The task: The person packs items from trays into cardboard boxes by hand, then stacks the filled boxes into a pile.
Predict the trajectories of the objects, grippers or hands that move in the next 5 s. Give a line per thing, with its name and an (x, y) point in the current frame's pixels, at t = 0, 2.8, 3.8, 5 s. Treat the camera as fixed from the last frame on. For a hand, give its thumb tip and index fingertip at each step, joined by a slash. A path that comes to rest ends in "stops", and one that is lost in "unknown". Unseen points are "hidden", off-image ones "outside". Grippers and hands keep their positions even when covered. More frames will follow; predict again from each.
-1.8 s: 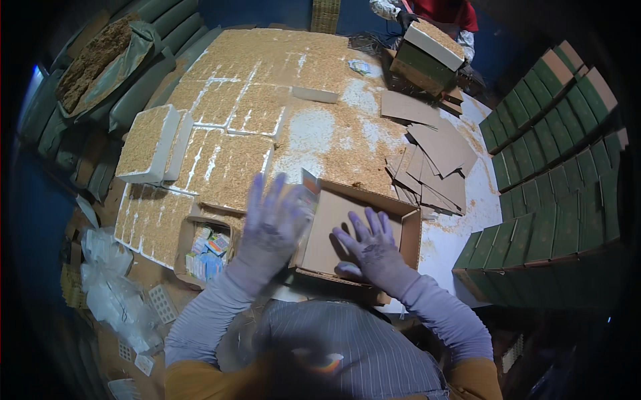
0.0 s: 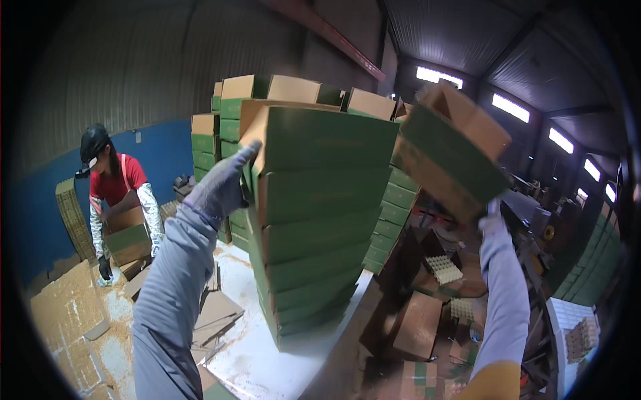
green and brown cardboard box: (451, 150) hidden (258, 161) hidden
left hand: (256, 179)/(265, 156) outside outside outside
right hand: (477, 174)/(464, 169) (242, 382)/(245, 372) outside/(186, 393) (183, 357)/(178, 349)

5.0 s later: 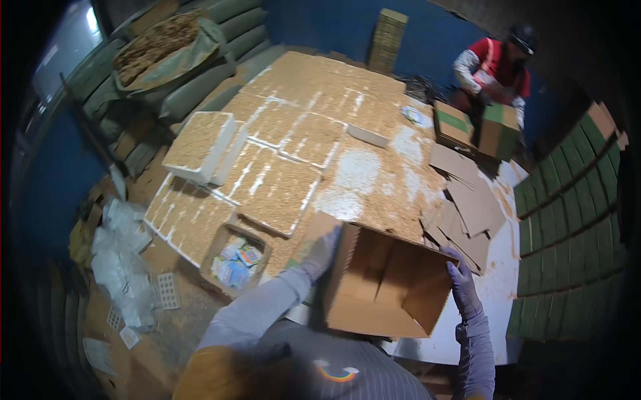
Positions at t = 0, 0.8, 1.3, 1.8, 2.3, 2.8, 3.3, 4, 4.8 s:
green and brown cardboard box: (389, 283) (387, 300) (370, 309) (360, 284) (368, 286) (346, 302) (373, 282) (363, 285) (475, 325)
green and brown cardboard box: (316, 232) (316, 232) (316, 232) (316, 232) (316, 232) (316, 232) (316, 232) (316, 232) (356, 284)
foam tray filled with sawdust: (198, 144) (232, 152) (403, 262) (362, 284) (352, 300) (352, 300) hidden hidden hidden
brown cardboard sheet: hidden hidden hidden (457, 245) (448, 229) (373, 261) (359, 279) (368, 285) (478, 321)
small colorful packet: hidden hidden hidden hidden hidden hidden (237, 246) (371, 310) (468, 336)
left hand: (333, 235)/(337, 231) (208, 171)/(220, 167) (361, 249)/(352, 218) (333, 272)/(325, 241) (327, 277)/(330, 256) (242, 272)/(235, 258) (245, 251)/(244, 247) (340, 276)/(324, 250) (304, 258)/(302, 246)
right hand: (447, 263)/(443, 249) (439, 279)/(439, 268) (439, 250)/(430, 248) (439, 252)/(441, 246) (430, 247)/(443, 232) (390, 303)/(387, 294) (366, 307)/(365, 279) (391, 295)/(393, 289) (477, 349)/(484, 349)

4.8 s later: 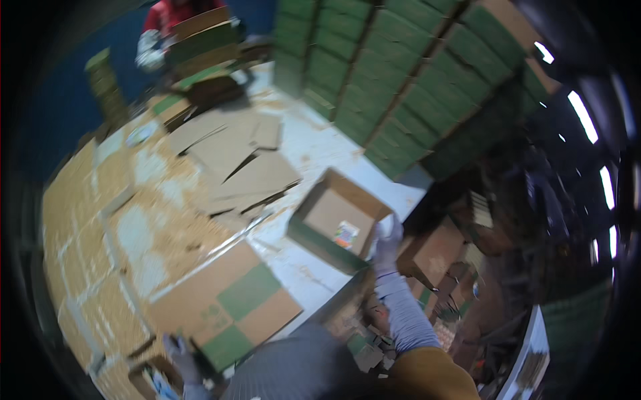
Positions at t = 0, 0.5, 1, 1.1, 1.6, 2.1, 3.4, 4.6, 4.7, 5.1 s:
green and brown cardboard box: (226, 305) (231, 275) (249, 287) (247, 294) (239, 284) (247, 279) (247, 287) (245, 298) (252, 301) (274, 289)
foam tray filled with sawdust: (115, 315) (115, 315) (115, 315) (115, 315) (115, 315) (115, 315) (115, 315) (141, 288) (168, 264) (209, 314)
left hand: (183, 334)/(173, 328) (132, 313)/(118, 303) (129, 329)/(130, 320) (142, 317)/(138, 295) (187, 316)/(204, 310) (240, 331)/(228, 319) (197, 286)/(195, 281) (115, 331)/(124, 314) (133, 321)/(125, 300) (161, 338)/(145, 325)
right hand: (371, 229)/(378, 219) (256, 263)/(257, 249) (215, 296)/(203, 278) (230, 300)/(221, 288) (248, 323)/(247, 306) (245, 305)/(232, 297) (264, 245)/(257, 243) (252, 241)/(249, 240) (244, 233)/(239, 232) (226, 250)/(221, 248)

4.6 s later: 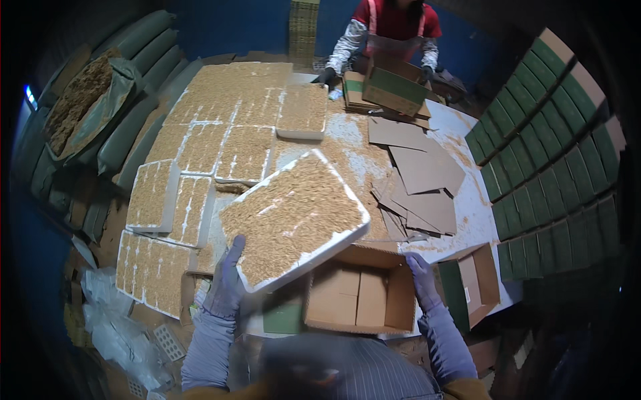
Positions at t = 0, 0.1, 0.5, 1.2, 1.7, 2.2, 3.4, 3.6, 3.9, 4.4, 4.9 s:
green and brown cardboard box: (361, 290) (361, 295) (391, 300) (324, 308) (324, 308) (337, 281) (322, 288) (348, 295) (490, 339) (475, 298) (477, 272)
green and brown cardboard box: (282, 312) (282, 312) (282, 312) (282, 312) (282, 312) (282, 312) (282, 312) (282, 312) (282, 312) (282, 312) (351, 281)
foam tray filled with sawdust: (293, 220) (350, 225) (335, 284) (324, 305) (324, 305) hidden hidden hidden hidden hidden hidden
brown cardboard sheet: hidden hidden (409, 206) (399, 202) (331, 274) (319, 296) (330, 284) (357, 290) (488, 356) (494, 291) (494, 280)
small colorful packet: hidden hidden hidden hidden hidden (204, 288) (318, 299) (330, 304) (382, 308) (446, 305) (454, 288)
left hand: (242, 235)/(259, 228) (289, 248)/(285, 221) (297, 279)/(273, 252) (306, 303)/(303, 278) (211, 301)/(198, 295) (210, 289)/(203, 291) (299, 290)/(285, 274) (303, 282)/(296, 265) (400, 240)/(399, 235) (439, 263)/(432, 250) (361, 295)/(359, 273)
right hand: (408, 255)/(402, 251) (403, 244)/(398, 240) (389, 247)/(383, 242) (385, 230)/(399, 211) (382, 301)/(370, 294) (338, 316)/(335, 285) (360, 295)/(369, 277) (388, 309)/(390, 292) (482, 376)/(477, 365) (476, 329)/(480, 321) (437, 327)/(444, 321)

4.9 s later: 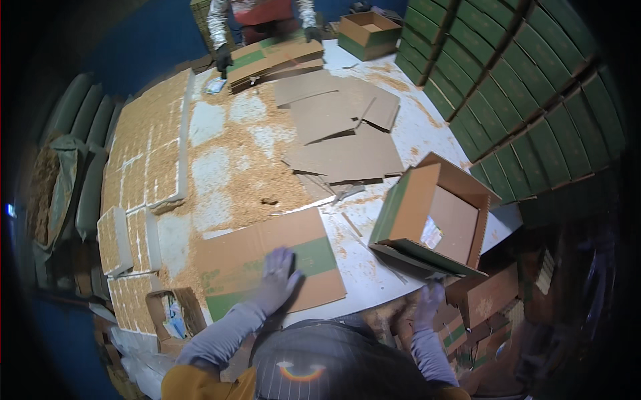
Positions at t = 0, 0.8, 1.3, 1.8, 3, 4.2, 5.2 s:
green and brown cardboard box: (270, 265) (272, 272) (236, 274) (262, 291) (264, 280) (279, 306) (253, 278)
foam tray filled with sawdust: (113, 241) (113, 241) (113, 241) (113, 241) (113, 241) (231, 264) (243, 282)
brown cardboard sheet: hidden hidden hidden hidden hidden (345, 157) (299, 174)
left hand: (305, 272)/(297, 249) (261, 294)/(254, 268) (199, 275)/(204, 267) (256, 286)/(275, 275) (122, 252)/(111, 264) (203, 264)/(194, 238) (234, 293)/(228, 287)
right hand: (421, 284)/(428, 275) (340, 238)/(347, 229) (289, 251)/(278, 223) (279, 314)/(284, 304) (320, 219)/(319, 222) (310, 202)/(306, 204) (333, 225)/(329, 202)

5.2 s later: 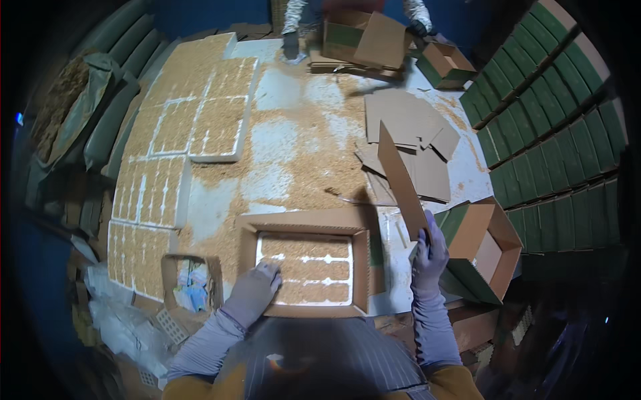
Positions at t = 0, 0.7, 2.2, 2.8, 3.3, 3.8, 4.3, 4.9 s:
green and brown cardboard box: (481, 248) (481, 248) (481, 248) (485, 251) (460, 282) stops
green and brown cardboard box: (303, 265) (315, 264) (309, 271) (513, 335) (488, 246) stops
green and brown cardboard box: (376, 255) (376, 255) (376, 255) (376, 255) (376, 255) (333, 269) (315, 276) (316, 307)
brown cardboard sheet: (401, 182) (291, 273) (311, 273) (514, 338) (497, 247) (511, 252) stops
small colorful packet: hidden (193, 272) (312, 275) (500, 342) (475, 256) (499, 258) hidden hidden
left hand: (279, 277)/(272, 269) (199, 272)/(200, 262) (282, 263)/(272, 244) (459, 241)/(436, 216) (429, 230)/(427, 222) (323, 304)/(319, 276) (311, 304)/(314, 282) (270, 250)/(268, 241)
right hand: (404, 234)/(412, 213) (316, 291)/(304, 261) (350, 281)/(366, 257) (495, 369)/(494, 358) (498, 273)/(492, 262) (378, 254)/(396, 244) (381, 248)/(393, 241) (380, 258)/(390, 235)

